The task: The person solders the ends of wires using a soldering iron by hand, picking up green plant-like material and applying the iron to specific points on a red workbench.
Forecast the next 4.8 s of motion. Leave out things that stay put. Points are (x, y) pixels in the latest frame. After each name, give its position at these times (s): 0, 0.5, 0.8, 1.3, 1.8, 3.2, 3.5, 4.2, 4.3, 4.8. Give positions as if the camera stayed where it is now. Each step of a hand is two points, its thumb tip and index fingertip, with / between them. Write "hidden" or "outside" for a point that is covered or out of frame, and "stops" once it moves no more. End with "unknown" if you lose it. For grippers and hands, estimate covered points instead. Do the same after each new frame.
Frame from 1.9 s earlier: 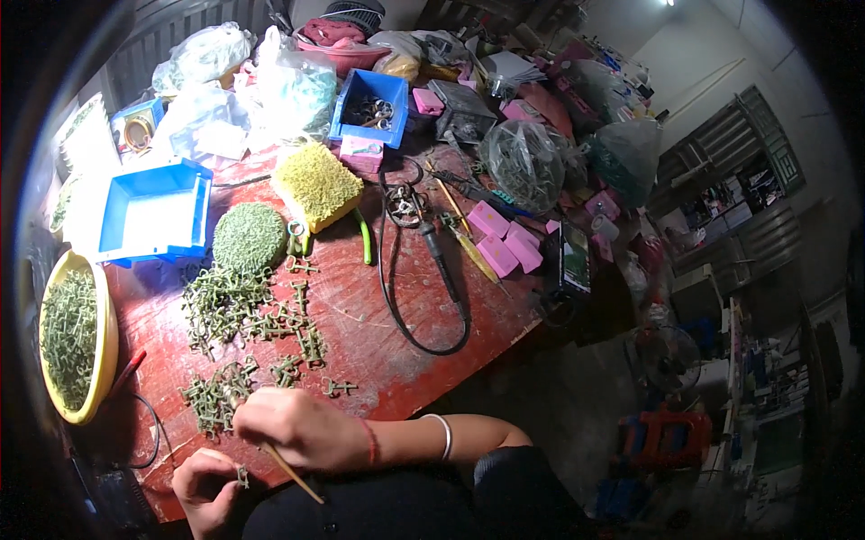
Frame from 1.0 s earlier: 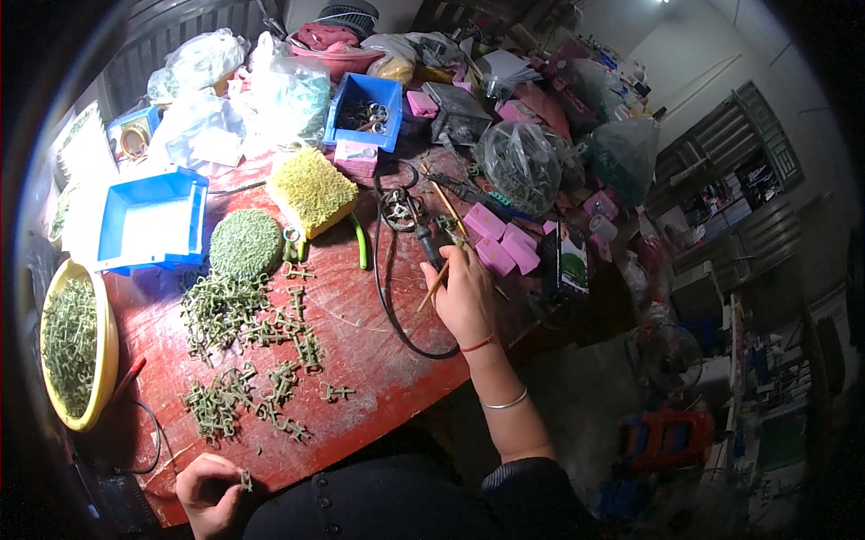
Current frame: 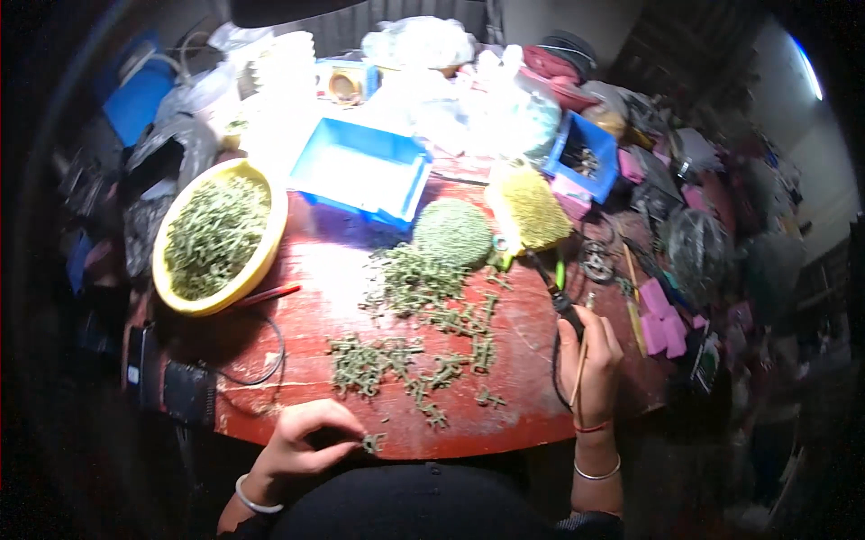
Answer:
black soldering iron: (564, 306) (529, 282) (529, 285) (506, 386) (465, 424) (455, 433) stops
thin wooden-handled brush: (582, 351) (557, 324) (554, 323) (538, 421) (509, 448) (497, 451) stops
small green plastic sprig: (372, 441) (378, 435) (391, 433) (400, 439) (397, 430) stops
left hand: (355, 445)/(359, 429) (361, 440)/(361, 428) (368, 437)/(369, 431) (376, 441)/(378, 435) (372, 438)/(380, 430) stops
right hand: (565, 324)/(576, 308) (543, 301)/(547, 285) (542, 301)/(544, 280) (514, 402)/(518, 376) (478, 440)/(485, 418) (468, 449)/(469, 417) stops

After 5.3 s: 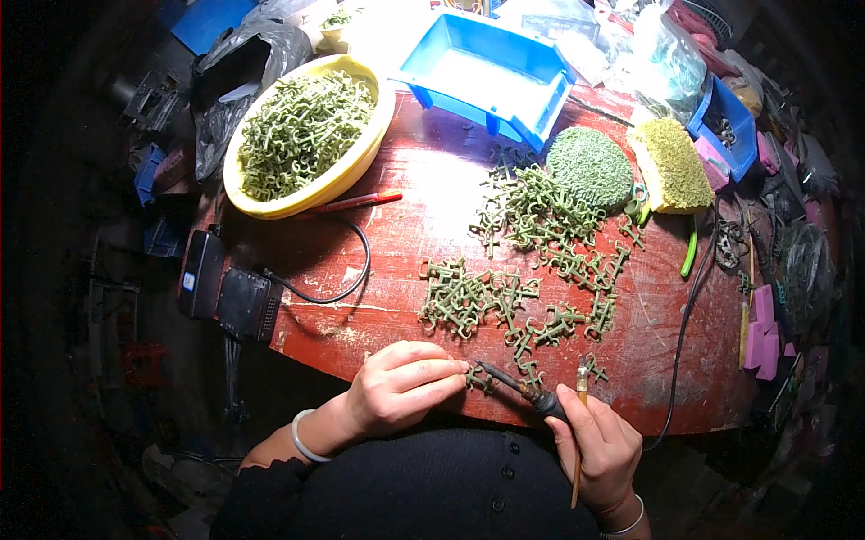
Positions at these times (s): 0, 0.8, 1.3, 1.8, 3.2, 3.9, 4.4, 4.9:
black soldering iron: (543, 402) (544, 402) (550, 403) (549, 404) (579, 395) (546, 399) stops
thin wooden-handled brush: (580, 435) (581, 434) (586, 438) (585, 438) (607, 438) (584, 434) stops
small green plastic sprig: (477, 381) (477, 380) (480, 382) (482, 382) (448, 341) (470, 353) stops
left hand: (446, 388)/(459, 378) (445, 386)/(459, 378) (446, 391)/(460, 379) (446, 391)/(463, 381) (429, 354)/(422, 340) (449, 368)/(442, 356) (450, 370)/(445, 359) unknown
right hand: (549, 423)/(564, 386) (549, 422)/(565, 388) (552, 424)/(571, 392) (551, 423)/(569, 393) (583, 409)/(597, 393) (551, 417)/(565, 391) (551, 418)/(563, 391) unknown

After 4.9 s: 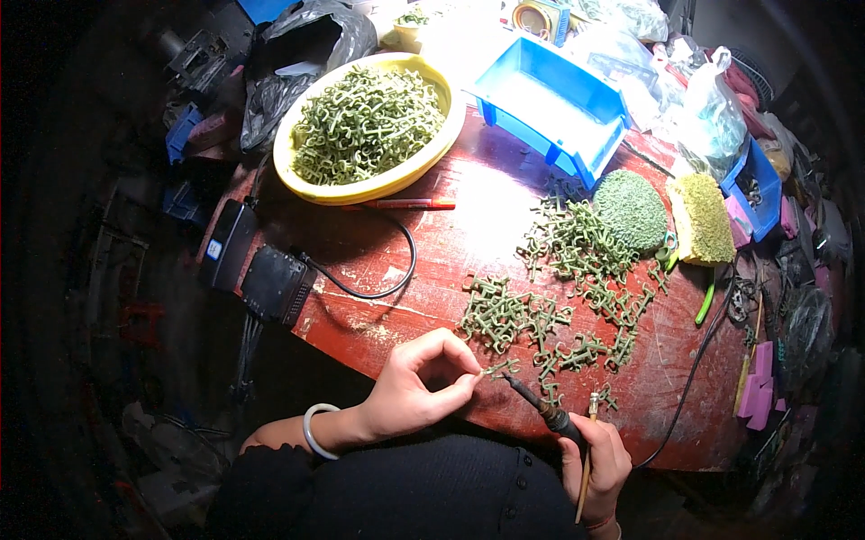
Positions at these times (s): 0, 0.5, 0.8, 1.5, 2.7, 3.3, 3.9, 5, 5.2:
black soldering iron: (558, 420) (559, 420) (563, 420) (573, 421) (582, 419) (581, 418) (580, 420) (582, 422) (587, 423)
small green plastic sprig: (499, 368) (499, 369) (498, 366) (495, 361) (489, 352) (485, 352) (377, 136) hidden hidden

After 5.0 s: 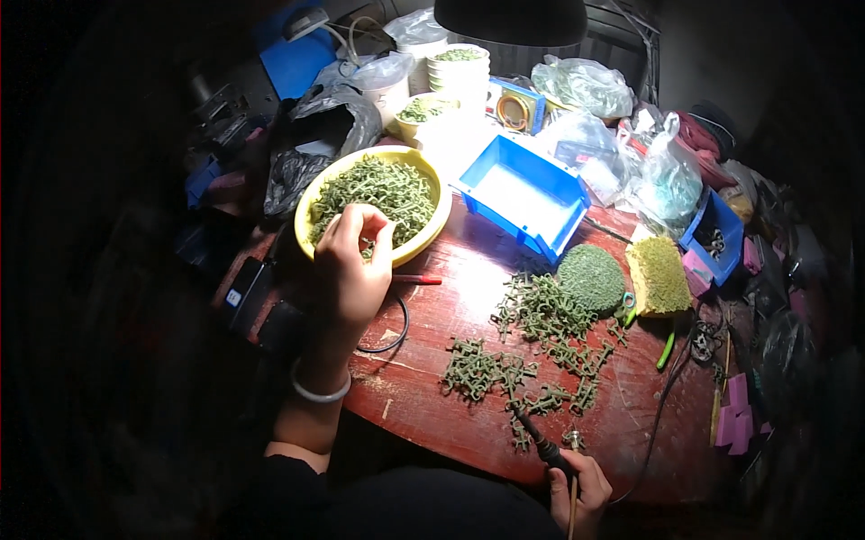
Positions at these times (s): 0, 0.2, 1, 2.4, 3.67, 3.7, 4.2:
black soldering iron: (547, 451) (551, 452) (584, 455) (701, 377) (706, 385) stops
thin wooden-handled brush: (574, 491) (577, 492) (597, 501) (685, 413) (621, 470) (619, 473) (579, 440)
left hand: (392, 229)/(386, 225) (482, 309)/(476, 302) (458, 310)/(449, 305) (440, 298)/(437, 294) (467, 370)/(471, 339) (472, 372)/(476, 342) (488, 402)/(498, 367)
right hand: (557, 465)/(563, 449) (559, 468)/(568, 452) (576, 477)/(601, 452) (686, 399)/(703, 387) (617, 463)/(620, 421) (618, 464)/(616, 424) (565, 419)/(559, 400)

